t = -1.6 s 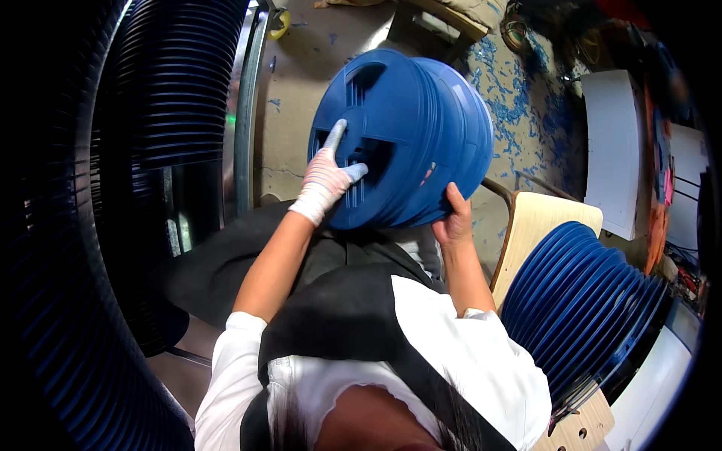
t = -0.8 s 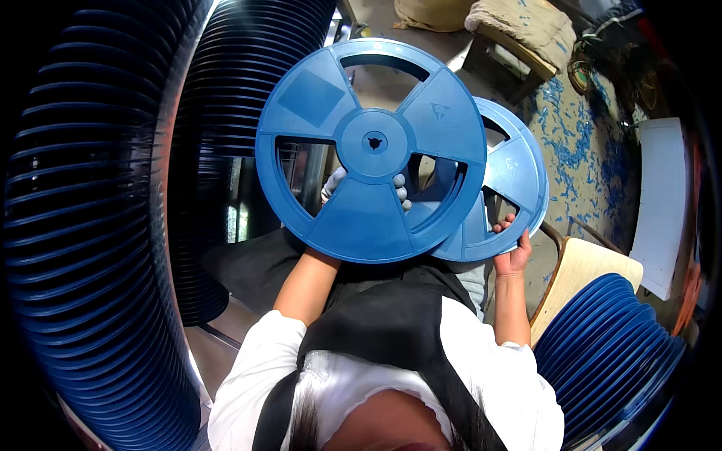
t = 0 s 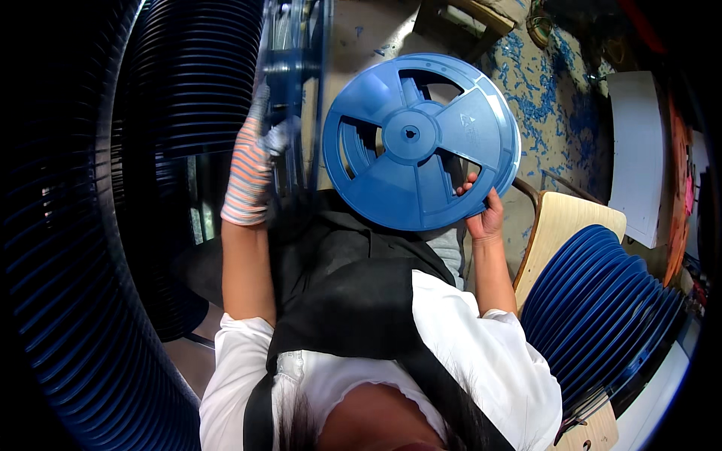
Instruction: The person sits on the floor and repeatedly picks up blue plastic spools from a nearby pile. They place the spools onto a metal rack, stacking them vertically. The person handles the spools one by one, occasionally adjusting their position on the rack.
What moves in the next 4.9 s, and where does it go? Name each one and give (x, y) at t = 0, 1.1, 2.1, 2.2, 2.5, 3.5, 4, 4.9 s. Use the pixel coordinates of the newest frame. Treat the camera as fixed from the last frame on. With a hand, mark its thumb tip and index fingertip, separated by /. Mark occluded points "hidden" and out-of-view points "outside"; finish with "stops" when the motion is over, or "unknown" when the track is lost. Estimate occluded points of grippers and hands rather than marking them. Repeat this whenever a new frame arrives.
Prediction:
bunch of blue plastic spools: (291, 107) (402, 141) (301, 132) (307, 136) (299, 148) (230, 245) (213, 199) (202, 160)
stack of blue plastic spools: (420, 141) (479, 133) (461, 141) (464, 143) (466, 141) (406, 124) stops
left hand: (296, 123)/(282, 92) (394, 171)/(368, 115) (280, 174)/(344, 141) (286, 175)/(351, 143) (290, 171)/(357, 141) (246, 233)/(257, 208) (247, 184)/(234, 170) (194, 160)/(201, 143)
right hand: (491, 183)/(476, 175) (454, 188)/(459, 158) (503, 172)/(479, 156) (503, 173)/(480, 158) (507, 170)/(482, 154) (495, 136)/(467, 123) stops

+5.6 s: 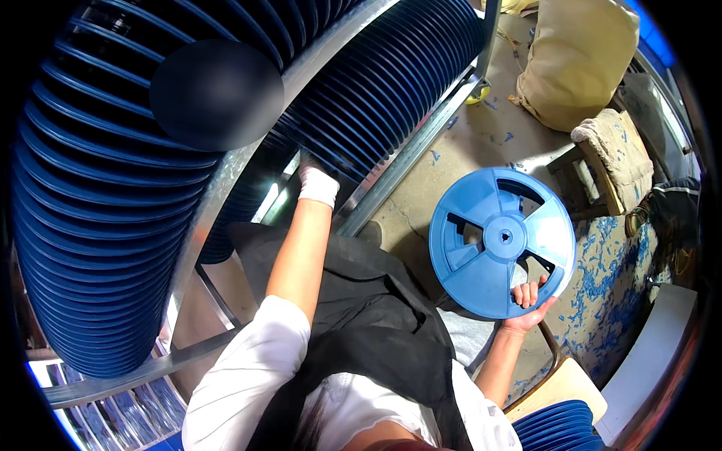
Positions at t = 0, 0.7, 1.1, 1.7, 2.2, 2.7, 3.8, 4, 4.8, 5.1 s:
bunch of blue plastic spools: (327, 147) (338, 167) (338, 167) hidden hidden hidden hidden hidden hidden hidden
stack of blue plastic spools: (502, 242) (510, 250) (525, 260) (509, 262) (524, 274) (520, 269) (527, 278) (527, 275) (532, 278) (546, 258)
bunch of blue plastic spools: hidden hidden (506, 245) (443, 151) (472, 184) (446, 148) (474, 154) (474, 166) (440, 154) (458, 193)
left hand: (313, 141)/(325, 127) (434, 219)/(434, 202) (491, 270)/(482, 222) (429, 180)/(464, 182) (445, 181)/(485, 208) (448, 176)/(463, 174) (468, 183)/(486, 182) (449, 176)/(486, 188) (441, 179)/(464, 186) (451, 210)/(464, 219)
right hand: (557, 298)/(545, 275) (552, 322)/(545, 295) (540, 322)/(530, 293) (544, 326)/(535, 301) (547, 331)/(539, 304) (547, 340)/(542, 306) (548, 348)/(543, 321) (551, 347)/(548, 322) (555, 349)/(551, 322) (568, 331)/(560, 300)

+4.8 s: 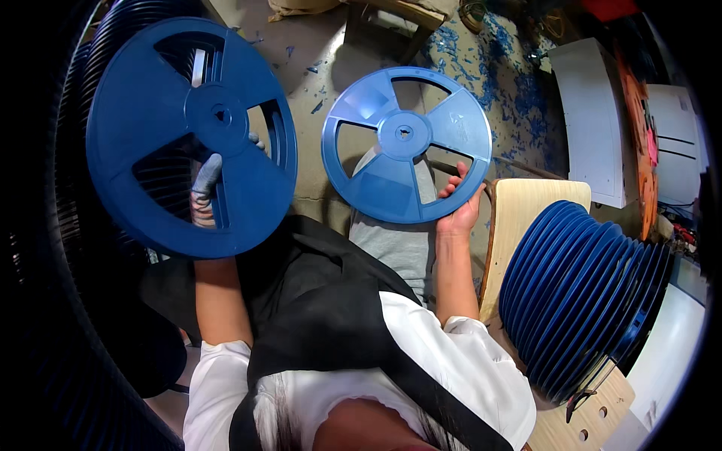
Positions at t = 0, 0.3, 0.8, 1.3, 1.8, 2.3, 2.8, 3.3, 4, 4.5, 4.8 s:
stack of blue plastic spools: (406, 142) (394, 117) (277, 130) hidden hidden hidden hidden hidden hidden hidden hidden
bunch of blue plastic spools: (197, 133) (248, 140) (216, 155) (232, 161) (237, 164) (253, 163) (235, 169) (204, 280) (212, 320) (193, 348) (133, 353)
left hand: (214, 153)/(248, 134) (267, 159)/(288, 153) (281, 162)/(303, 142) (274, 180)/(302, 142) (250, 185)/(308, 152) (269, 192)/(306, 154) (268, 197)/(304, 159) (248, 300)/(262, 247) (255, 309)/(225, 249) (244, 345)/(250, 322) (202, 312)/(202, 295)
right hand: (487, 183)/(461, 163) (481, 164)/(446, 142) (272, 223)/(268, 181) (392, 132)/(391, 103) (421, 123)/(419, 108) (330, 129)/(328, 118) (359, 112)/(354, 101) (330, 125)/(328, 120) (292, 141)/(288, 138) (273, 149)/(269, 147) (272, 150)/(267, 149)

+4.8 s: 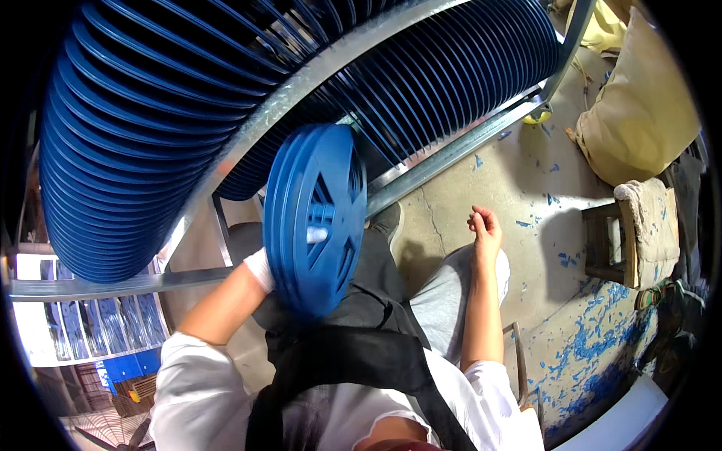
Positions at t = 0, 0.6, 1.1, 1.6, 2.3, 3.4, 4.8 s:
bunch of blue plastic spools: (316, 220) (340, 151) (348, 158) (343, 134) (376, 147) stops
stack of blue plastic spools: hidden hidden hidden hidden (682, 240) (682, 240) (659, 252)
left hand: (334, 231)/(344, 221) (344, 159)/(357, 148) (358, 178)/(371, 169) (361, 135)/(370, 116) (354, 136)/(376, 128) (502, 228)/(514, 238) (500, 239)/(510, 244)
right hand: (475, 214)/(474, 208) (474, 217)/(472, 212) (476, 220)/(475, 214) (474, 221)/(473, 215) (461, 215)/(460, 208) (637, 276)/(671, 276) (595, 297)/(616, 301)

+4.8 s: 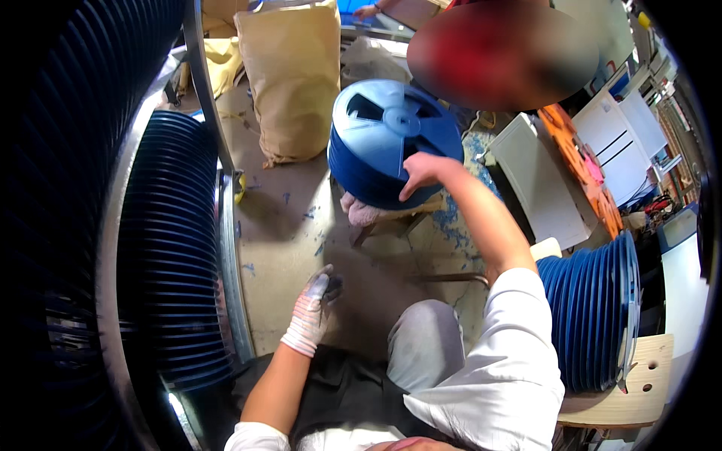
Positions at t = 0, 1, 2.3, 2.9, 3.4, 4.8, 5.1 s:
stack of blue plastic spools: (397, 130) (411, 130) (415, 140) (581, 243) (332, 287) (369, 307) (378, 291)
left hand: (321, 275)/(329, 267) (323, 269)/(327, 264) (317, 268)/(325, 262) (268, 280)/(268, 266) (251, 308)/(245, 292) (359, 323)/(318, 305) (369, 321)/(324, 290)
right hand: (406, 200)/(418, 180) (404, 203)/(408, 187) (396, 200)/(405, 190) (511, 186)/(464, 176) (435, 270)/(400, 265) (443, 298)/(438, 304) (443, 306)/(420, 310)

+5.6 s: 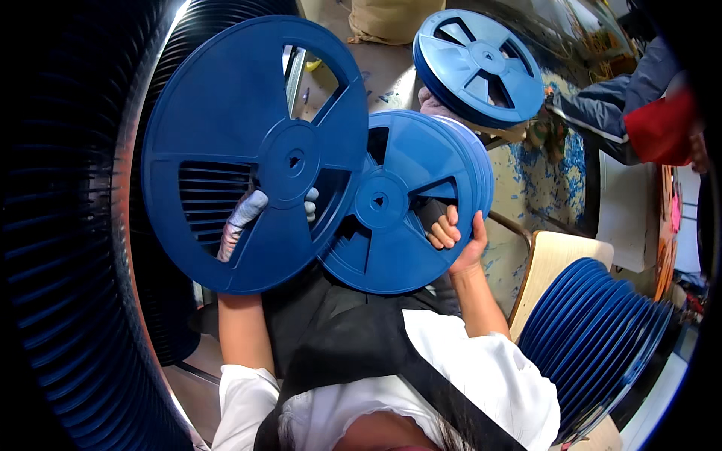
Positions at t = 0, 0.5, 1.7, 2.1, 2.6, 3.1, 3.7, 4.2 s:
stack of blue plastic spools: (406, 201) (426, 202) (451, 178) (427, 197) (448, 199) (453, 194) (449, 193) (447, 197)
bunch of blue plastic spools: (262, 154) (303, 193) (373, 195) (321, 187) (308, 192) (316, 200) (309, 203) (286, 210)
left hand: (266, 194)/(297, 174) (274, 218)/(331, 207) (378, 218)/(344, 184) (328, 204)/(340, 192) (285, 214)/(332, 196) (293, 231)/(339, 206) (289, 227)/(337, 205) (277, 226)/(316, 208)
right hand: (482, 210)/(457, 220) (484, 211)/(461, 223) (461, 225)/(434, 218) (480, 221)/(454, 214) (526, 220)/(503, 229) (529, 221)/(506, 229) stops

